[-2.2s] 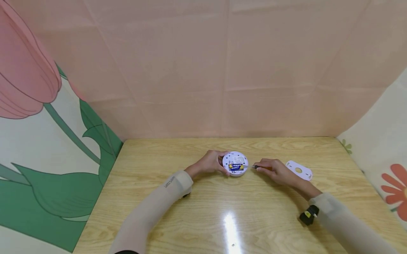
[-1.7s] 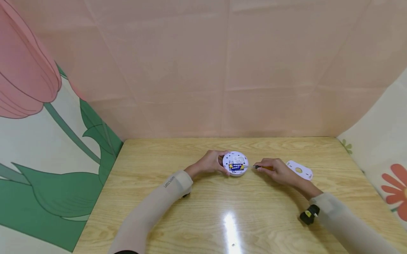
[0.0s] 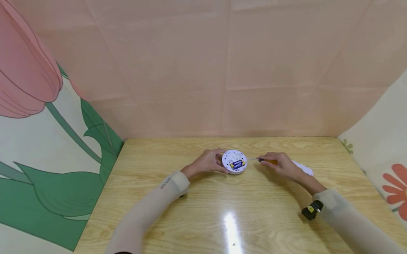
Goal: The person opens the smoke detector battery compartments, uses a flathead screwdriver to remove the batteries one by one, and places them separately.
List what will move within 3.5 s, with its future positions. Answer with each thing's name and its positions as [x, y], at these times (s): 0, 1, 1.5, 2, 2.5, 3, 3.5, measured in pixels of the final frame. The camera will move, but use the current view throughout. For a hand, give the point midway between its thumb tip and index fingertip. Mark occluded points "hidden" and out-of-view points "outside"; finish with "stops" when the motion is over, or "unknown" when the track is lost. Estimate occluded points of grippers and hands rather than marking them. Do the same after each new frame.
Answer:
blue and yellow battery: [238, 167] [239, 166] [240, 164] [241, 162] [241, 160] stops

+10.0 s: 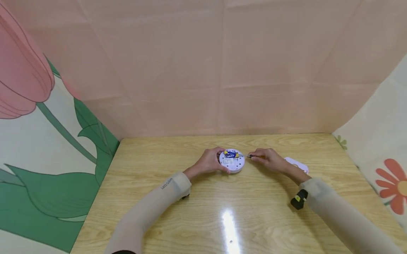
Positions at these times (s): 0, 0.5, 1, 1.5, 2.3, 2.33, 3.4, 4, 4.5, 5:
yellow-handled flathead screwdriver: [252, 156] [253, 156] [259, 152] [265, 149] [269, 147] [269, 147] [270, 148] [270, 148] stops
right hand: [258, 157] [259, 157] [264, 154] [270, 151] [275, 149] [275, 149] [274, 148] [275, 145] [267, 143] [252, 149]

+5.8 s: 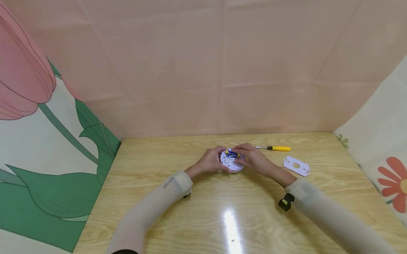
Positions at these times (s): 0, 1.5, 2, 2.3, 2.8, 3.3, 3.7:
blue and yellow battery: [233, 156] [235, 155] [235, 156] [236, 155] [239, 154] [245, 152] [254, 150]
right hand: [241, 157] [241, 157] [241, 157] [242, 156] [245, 154] [250, 153] [259, 151]

